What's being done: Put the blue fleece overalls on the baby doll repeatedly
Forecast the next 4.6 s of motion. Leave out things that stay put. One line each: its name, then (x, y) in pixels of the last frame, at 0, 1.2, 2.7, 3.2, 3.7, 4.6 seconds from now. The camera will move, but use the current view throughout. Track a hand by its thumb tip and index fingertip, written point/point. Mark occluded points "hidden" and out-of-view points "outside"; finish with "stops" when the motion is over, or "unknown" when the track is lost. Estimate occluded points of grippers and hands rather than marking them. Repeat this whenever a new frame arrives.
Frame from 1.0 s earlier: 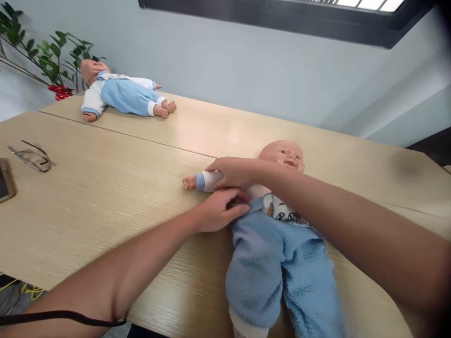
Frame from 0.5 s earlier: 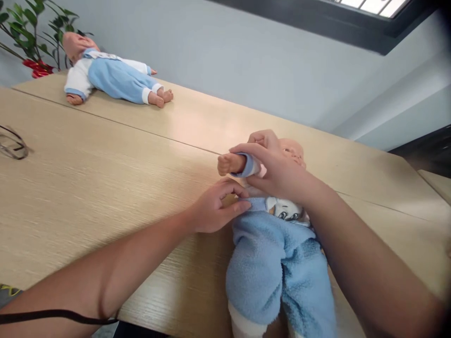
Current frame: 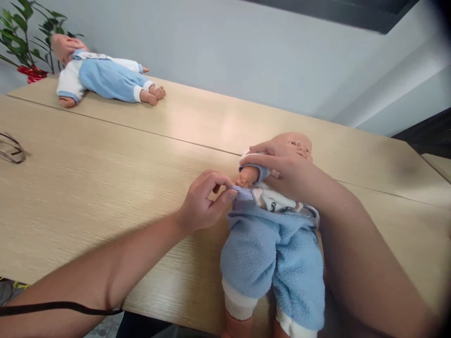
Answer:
baby doll in white top: (276, 214) (274, 217) (267, 214) (273, 220) stops
blue fleece overalls: (275, 246) (274, 249) (267, 236) (270, 245) (271, 252) (282, 261)
left hand: (236, 191)/(231, 190) (233, 170)/(231, 175) (223, 199)/(215, 185) (209, 189)/(203, 178) (207, 186)/(203, 178) (216, 180)/(208, 168)
right hand: (264, 172)/(240, 166) (238, 166)/(253, 187) (243, 153)/(250, 157) (272, 157)/(279, 164) (266, 164)/(277, 174) (316, 221)/(317, 232)

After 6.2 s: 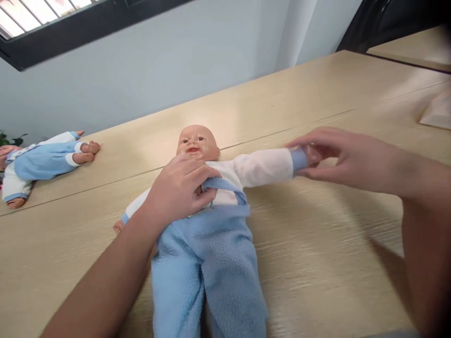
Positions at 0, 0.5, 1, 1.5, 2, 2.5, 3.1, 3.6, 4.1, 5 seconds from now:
baby doll in white top: (203, 216) (200, 222) (199, 223) (204, 223) (204, 227) (209, 229) (213, 229) (211, 211) (209, 210) (221, 211)
blue fleece overalls: (206, 253) (204, 263) (203, 264) (209, 265) (206, 267) (211, 273) (215, 270) (206, 244) (208, 243) (221, 243)
left hand: (212, 184)/(217, 179) (211, 187)/(212, 191) (209, 195)/(216, 193) (231, 203)/(231, 193) (235, 227)/(244, 215) (234, 230)/(249, 226) (227, 247)/(256, 247) (186, 163)/(183, 148) (187, 161)/(185, 145) (267, 227)/(277, 219)
right hand: (296, 161)/(299, 141) (223, 189)/(208, 176) (237, 183)/(231, 192) (243, 181)/(244, 189) (251, 169)/(255, 180) (258, 167)/(261, 182) (250, 156)/(250, 167) (261, 169)/(259, 177) (256, 201)/(252, 203) (266, 168)/(255, 189)

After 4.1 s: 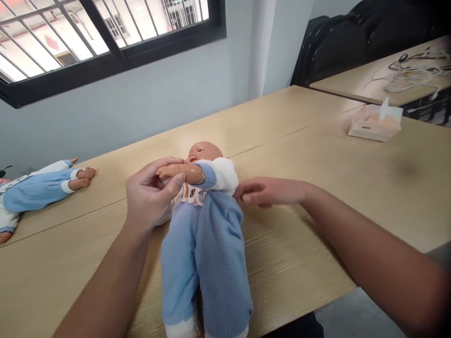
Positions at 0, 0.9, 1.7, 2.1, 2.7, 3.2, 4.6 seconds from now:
baby doll in white top: (203, 214) (213, 214) (213, 209) (207, 220) (208, 225) (206, 223) (206, 216)
blue fleece overalls: (204, 242) (216, 242) (215, 233) (215, 233) (213, 244) (213, 235) (209, 235)
left hand: (184, 173)/(182, 163) (246, 217)/(251, 208) (179, 297)/(177, 298) (189, 327)/(187, 318) outside (193, 333)/(194, 337) (239, 327)/(236, 318)
right hand: (238, 200)/(236, 204) (242, 175)/(238, 193) (252, 192)/(245, 178) outside outside outside/(225, 320) outside

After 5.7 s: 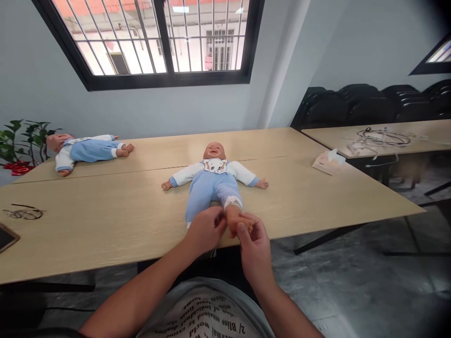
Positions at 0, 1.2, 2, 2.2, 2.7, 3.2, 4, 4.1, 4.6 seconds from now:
baby doll in white top: (214, 182) (215, 182) (217, 184) (217, 188) stops
blue fleece overalls: (213, 190) (214, 191) (216, 199) (217, 204) (217, 205) stops
left hand: (225, 220)/(221, 225) (214, 220)/(214, 217) (194, 166)/(194, 164) (205, 163)/(207, 155) (198, 169)/(200, 169) (194, 175)/(196, 173) (194, 174)/(199, 165) (192, 173)/(196, 166) (176, 180)/(179, 174)
right hand: (240, 222)/(240, 216) (220, 237)/(219, 229) (234, 169)/(229, 168) (224, 161)/(222, 154) (234, 164)/(235, 169) (238, 178)/(241, 181) (233, 167)/(233, 162) (234, 168)/(233, 164) (244, 172)/(246, 166)

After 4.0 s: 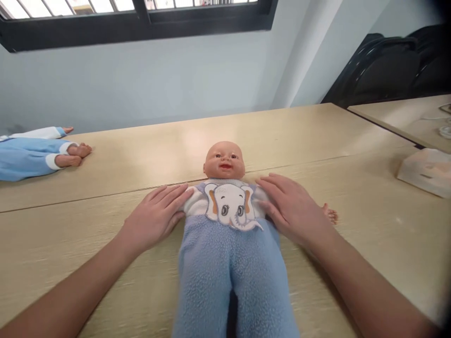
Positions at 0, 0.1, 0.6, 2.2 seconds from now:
baby doll in white top: (230, 233) (231, 234) (231, 233) (228, 242)
left hand: (183, 211)/(192, 191) (180, 207)/(188, 189) (148, 229)/(158, 210) unknown
right hand: (262, 199)/(257, 181) (263, 198)/(258, 183) (286, 208)/(282, 188) outside/(186, 275)

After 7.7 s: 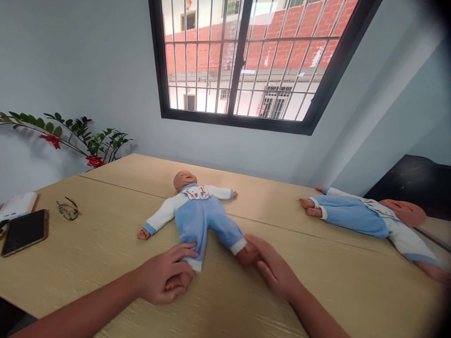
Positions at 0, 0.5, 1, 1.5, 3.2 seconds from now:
baby doll in blue overalls: (197, 208) (212, 237) (217, 239) (224, 234) (222, 231)
left hand: (176, 287)/(192, 276) outside (187, 294)/(207, 286) (239, 223)/(251, 218) unknown

